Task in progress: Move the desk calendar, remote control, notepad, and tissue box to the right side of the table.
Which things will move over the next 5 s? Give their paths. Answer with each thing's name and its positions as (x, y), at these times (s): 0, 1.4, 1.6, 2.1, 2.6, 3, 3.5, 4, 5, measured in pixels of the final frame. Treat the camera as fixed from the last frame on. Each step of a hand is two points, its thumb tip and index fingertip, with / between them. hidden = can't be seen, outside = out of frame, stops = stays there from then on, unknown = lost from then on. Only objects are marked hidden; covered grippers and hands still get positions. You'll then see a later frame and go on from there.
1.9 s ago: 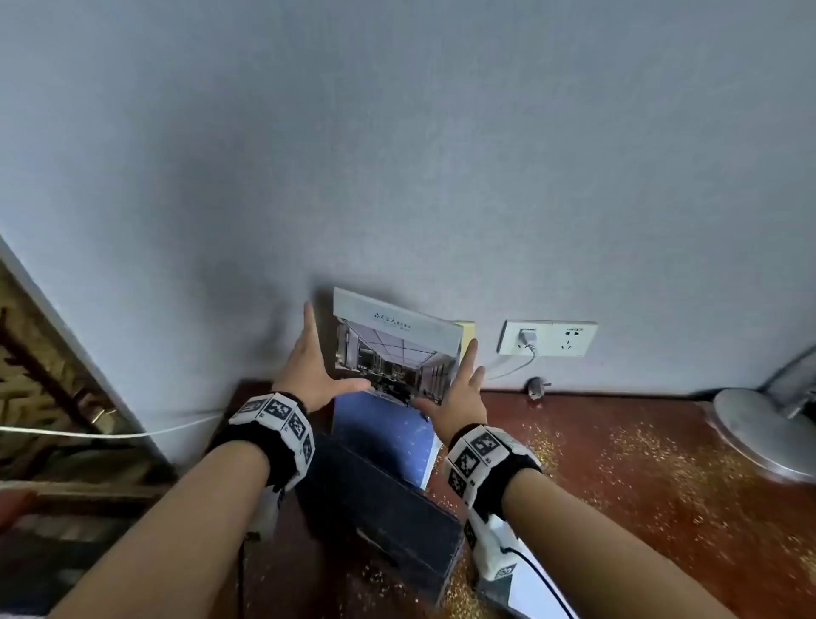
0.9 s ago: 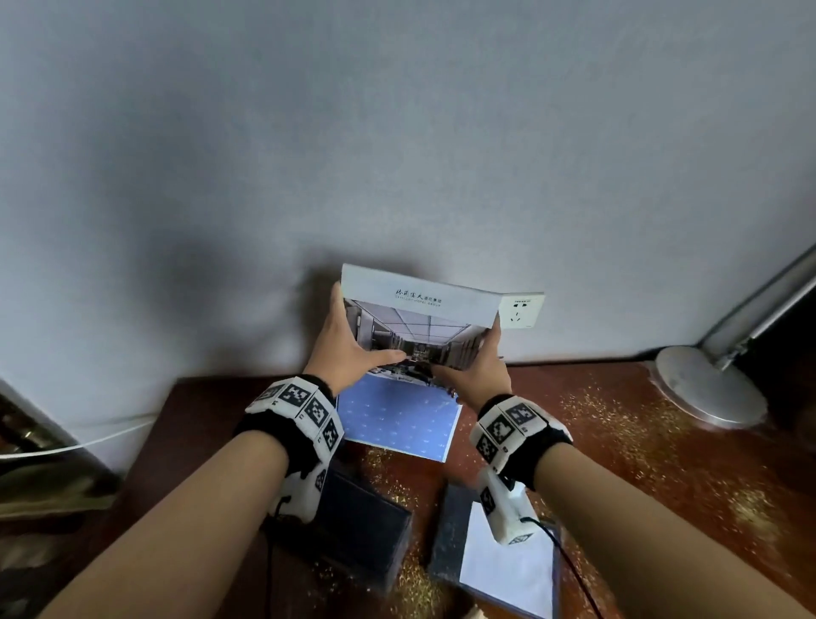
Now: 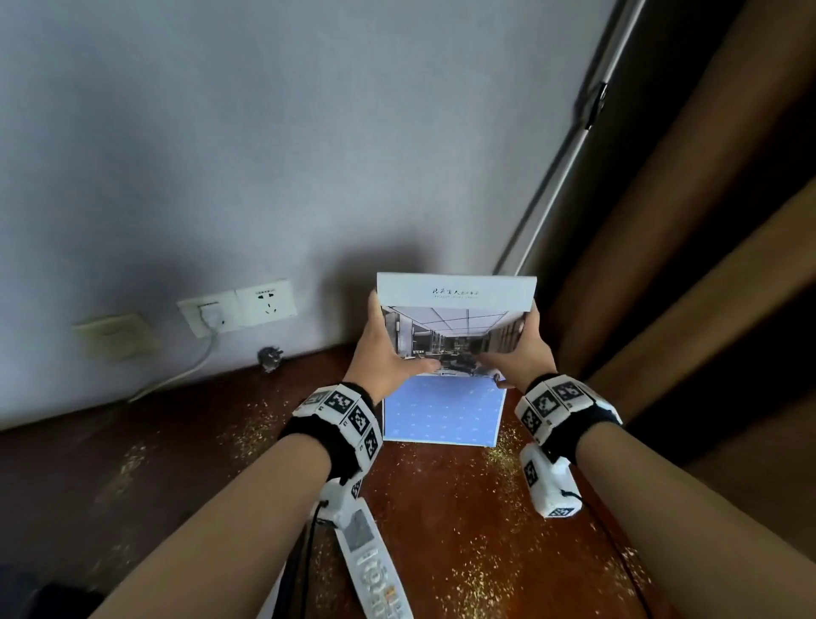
white remote control: (372, 565) (361, 564) (368, 558) (541, 507) (598, 509) (585, 495) (601, 515) stops
notepad in black holder: (272, 597) (272, 597) (272, 597) (272, 597) (272, 597) (272, 597) (272, 597) (238, 568) (520, 519)
left hand: (432, 364)/(389, 294) (359, 574)/(362, 500) (368, 569)/(370, 509) (528, 495)/(532, 465) (573, 485)/(577, 462) (556, 475)/(559, 440) (335, 481)/(340, 440) (207, 569)/(180, 521) (503, 517)/(491, 460)
right hand: (476, 356)/(523, 296) (351, 593)/(385, 543) (363, 594)/(394, 541) (536, 543)/(560, 496) (594, 543)/(614, 506) (585, 511)/(590, 479) (338, 554)/(336, 513) outside/(240, 526) (510, 583)/(550, 486)

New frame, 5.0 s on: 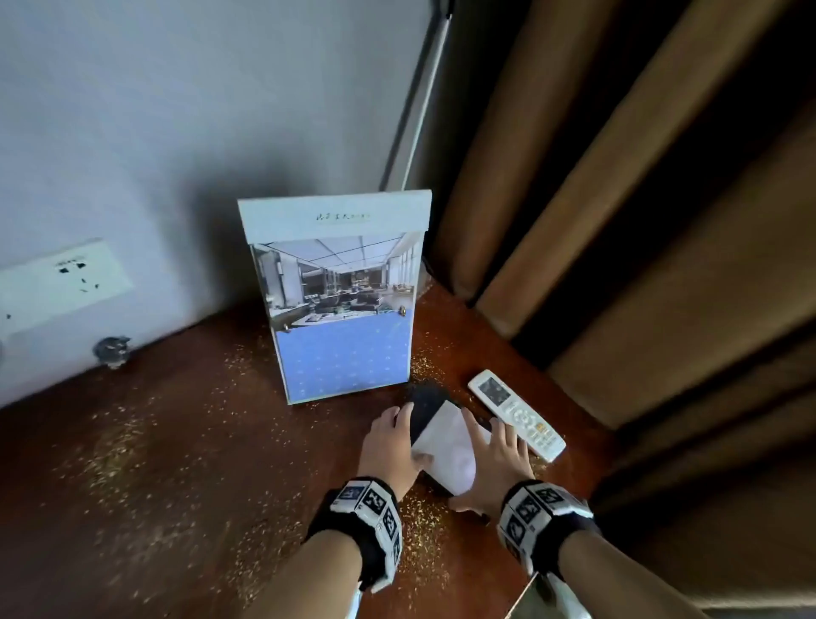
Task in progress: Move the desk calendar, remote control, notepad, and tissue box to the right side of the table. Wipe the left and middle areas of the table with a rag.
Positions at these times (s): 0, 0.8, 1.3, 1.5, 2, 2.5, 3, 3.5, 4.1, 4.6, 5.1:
notepad in black holder: (445, 440) (442, 435) (465, 454) (465, 454) (465, 454) (465, 454) (465, 454) (465, 454) (465, 454) (465, 454) hidden
black tissue box: outside outside outside outside outside (7, 595) (325, 448) (348, 451) (334, 413) stops
left hand: (429, 444)/(409, 394) (397, 435)/(401, 412) outside outside outside outside (282, 483)/(294, 414) (320, 486)/(328, 421) outside outside unknown
right hand: (447, 501)/(467, 401) (417, 437)/(426, 427) outside outside outside outside (331, 546)/(363, 458) (363, 546)/(397, 460) outside outside outside

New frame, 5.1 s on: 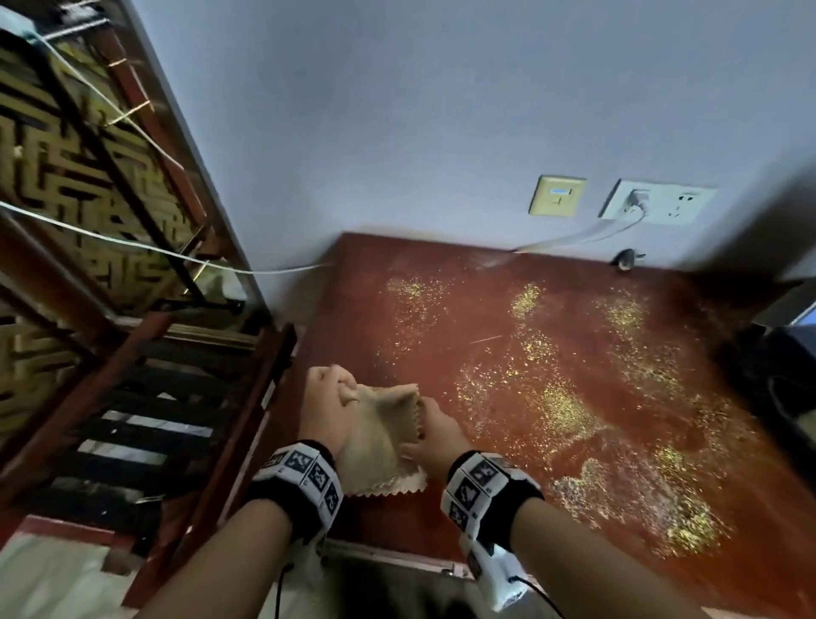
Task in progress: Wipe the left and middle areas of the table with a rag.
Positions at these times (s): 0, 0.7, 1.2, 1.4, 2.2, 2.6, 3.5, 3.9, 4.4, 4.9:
beige rag with zigzag edge: (379, 438) (318, 414) (315, 438) (346, 471) (361, 517) (401, 487) (487, 366) (462, 334) (400, 333) (449, 326)
left hand: (348, 400)/(353, 395) (326, 427)/(331, 386) (310, 456)/(316, 433) (312, 505)/(341, 467) (316, 510)/(350, 484) (369, 469)/(385, 442) (334, 418)/(357, 388) (331, 408)/(358, 375) (324, 403)/(330, 410) (339, 378)/(344, 387)
right hand: (401, 448)/(413, 406) (412, 458)/(408, 393) (426, 480)/(438, 408) (430, 488)/(443, 416) (414, 446)/(427, 384) (389, 428)/(372, 399) (458, 342)/(457, 309) (435, 318)/(430, 286) (380, 315)/(369, 286) (421, 306)/(423, 276)

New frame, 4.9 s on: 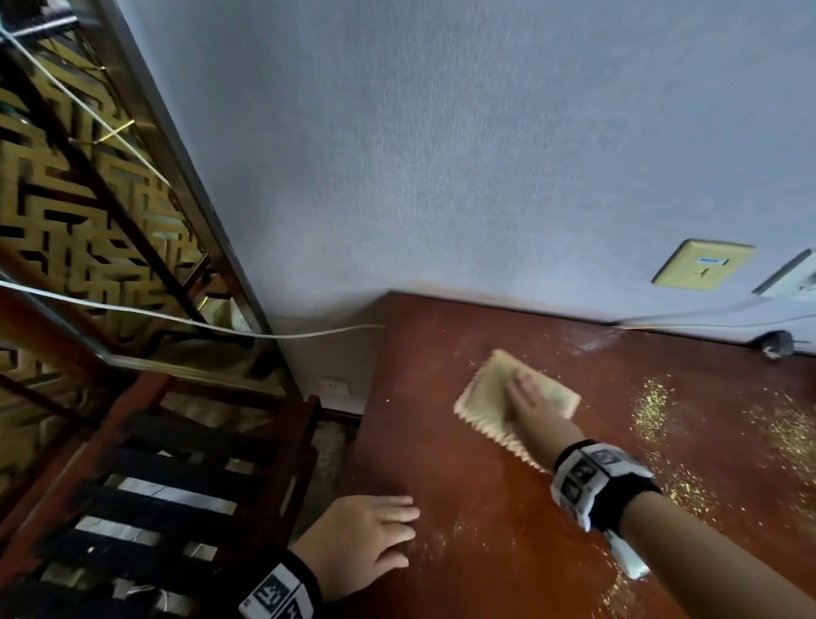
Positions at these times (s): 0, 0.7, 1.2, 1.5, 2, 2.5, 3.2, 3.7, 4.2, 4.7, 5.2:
beige rag with zigzag edge: (516, 406) (442, 391) (405, 358) (458, 351) (476, 362) (487, 357) (508, 375) (544, 470) (468, 462) (442, 513) (396, 528)
left hand: (412, 578)/(415, 575) (428, 472)/(431, 462) (433, 365)/(407, 333) (468, 371)/(480, 348) (486, 387)/(498, 356) (496, 383)/(511, 345) (502, 398)/(533, 369) (511, 498)/(560, 466) (456, 500)/(485, 458) (435, 558)/(465, 499) (404, 565)/(410, 501)
right hand: (508, 416)/(507, 370) (435, 408)/(427, 364) (540, 421)/(552, 365) (540, 421)/(556, 366) (540, 421)/(555, 367) (556, 422)/(549, 358) (600, 419)/(580, 372) (614, 425)/(585, 375) (598, 452)/(575, 405) (570, 512)/(555, 450) (582, 571)/(571, 499)

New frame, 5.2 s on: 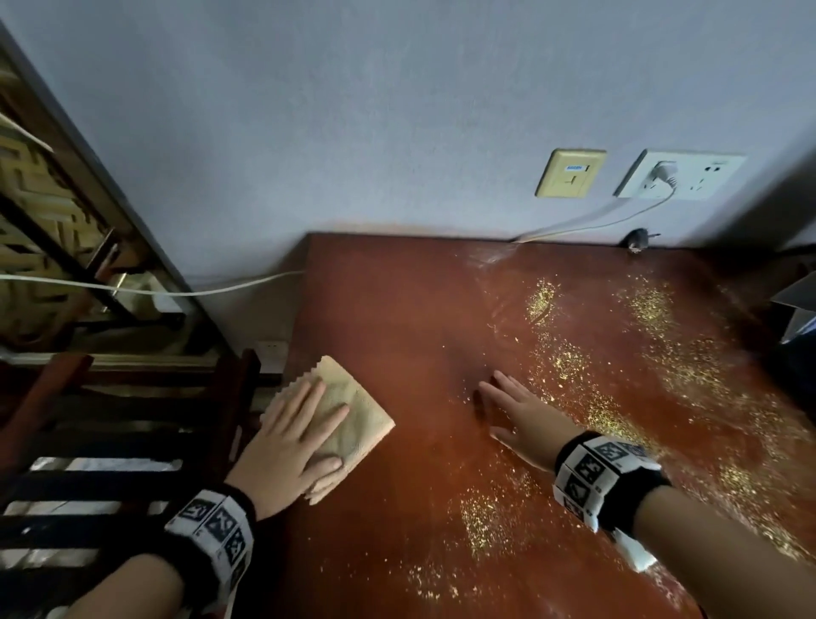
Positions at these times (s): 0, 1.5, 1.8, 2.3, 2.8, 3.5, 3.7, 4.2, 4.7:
beige rag with zigzag edge: (329, 425) (381, 513) outside (392, 442) (459, 541) (373, 424) (467, 434) (441, 418) (498, 554)
left hand: (338, 450)/(340, 403) (385, 537)/(382, 478) outside/(449, 589) (418, 455)/(396, 408) (432, 566)/(439, 482) (395, 429)/(382, 385) (489, 455)/(487, 405) (467, 436)/(449, 394) (498, 599)/(498, 525)
right hand: (487, 427)/(477, 376) (547, 554)/(532, 469) (552, 552)/(541, 471) (576, 554)/(561, 472) (587, 530)/(567, 472) (582, 499)/(564, 446) (584, 470)/(569, 423) (600, 461)/(586, 417) (617, 495)/(600, 447)

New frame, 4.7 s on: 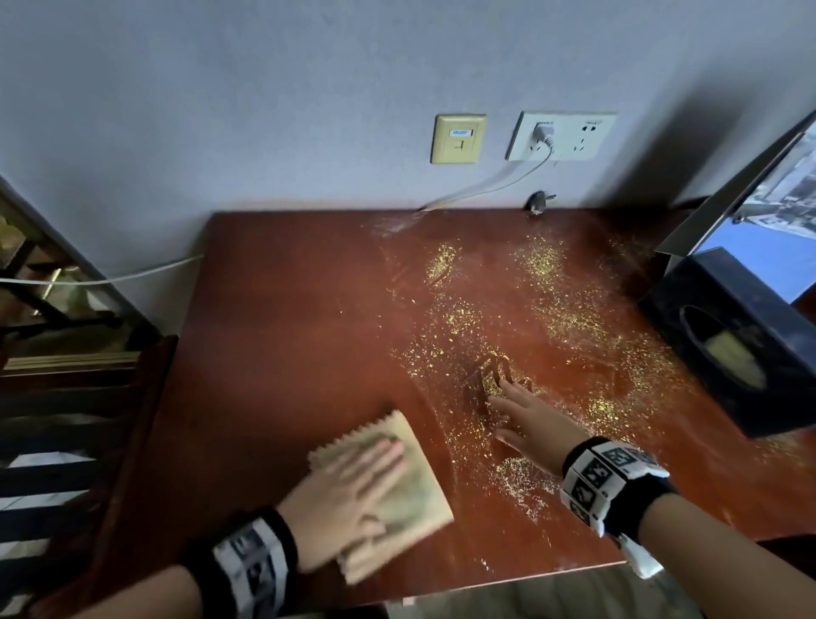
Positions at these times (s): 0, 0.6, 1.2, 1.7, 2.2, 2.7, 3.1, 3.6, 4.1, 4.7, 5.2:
beige rag with zigzag edge: (381, 494) (421, 459) (404, 439) (381, 437) (417, 484) (373, 451) (387, 336) (383, 287) (372, 272) (433, 229) (446, 242)
left hand: (375, 531)/(387, 469) (412, 455)/(422, 426) (408, 467)/(409, 417) (389, 462)/(378, 422) (403, 520)/(417, 463) (357, 476)/(385, 426) (401, 353)/(385, 294) (329, 330)/(328, 260) (333, 325)/(331, 247) stops
right hand: (490, 431)/(481, 391) (487, 391)/(479, 357) (486, 410)/(478, 374) (498, 430)/(487, 392) (497, 424)/(486, 390) (482, 403)/(467, 373) (385, 345)/(378, 332) (396, 314)/(365, 273) (385, 297)/(344, 273) (436, 245)/(408, 224) (455, 261)/(424, 242)

